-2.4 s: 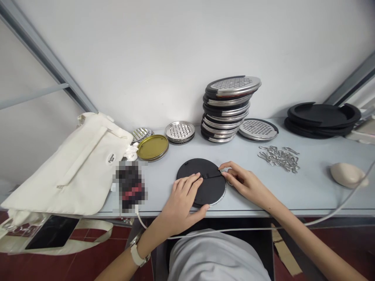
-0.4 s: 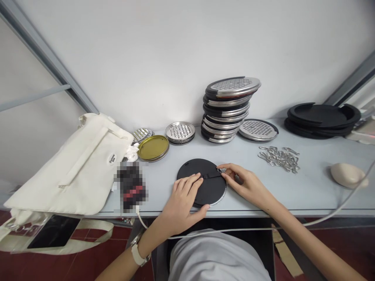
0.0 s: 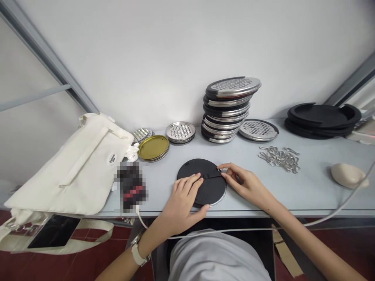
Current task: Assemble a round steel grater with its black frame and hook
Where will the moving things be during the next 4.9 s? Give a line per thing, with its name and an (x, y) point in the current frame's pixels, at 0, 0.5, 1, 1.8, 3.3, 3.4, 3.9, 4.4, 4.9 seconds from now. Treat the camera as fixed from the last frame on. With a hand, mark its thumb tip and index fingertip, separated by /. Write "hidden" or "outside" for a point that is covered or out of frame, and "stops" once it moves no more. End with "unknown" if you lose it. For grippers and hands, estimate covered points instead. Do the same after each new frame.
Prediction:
right hand: (223, 174)/(218, 170) (225, 173)/(220, 168) (225, 172)/(222, 173) (229, 168)/(226, 169) (223, 173)/(222, 175) (223, 175)/(222, 176) (224, 177)/(219, 174) stops

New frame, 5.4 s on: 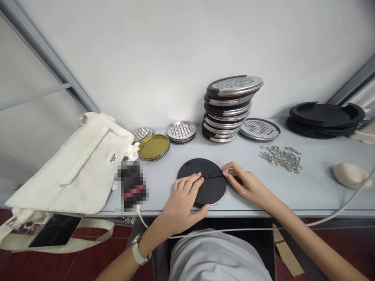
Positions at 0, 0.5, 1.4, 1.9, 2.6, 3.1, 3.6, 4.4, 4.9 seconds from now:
right hand: (226, 174)/(222, 172) (225, 173)/(227, 176) (226, 171)/(227, 175) (227, 170)/(225, 174) (230, 168)/(231, 174) (227, 169)/(225, 167) (225, 172)/(218, 169) stops

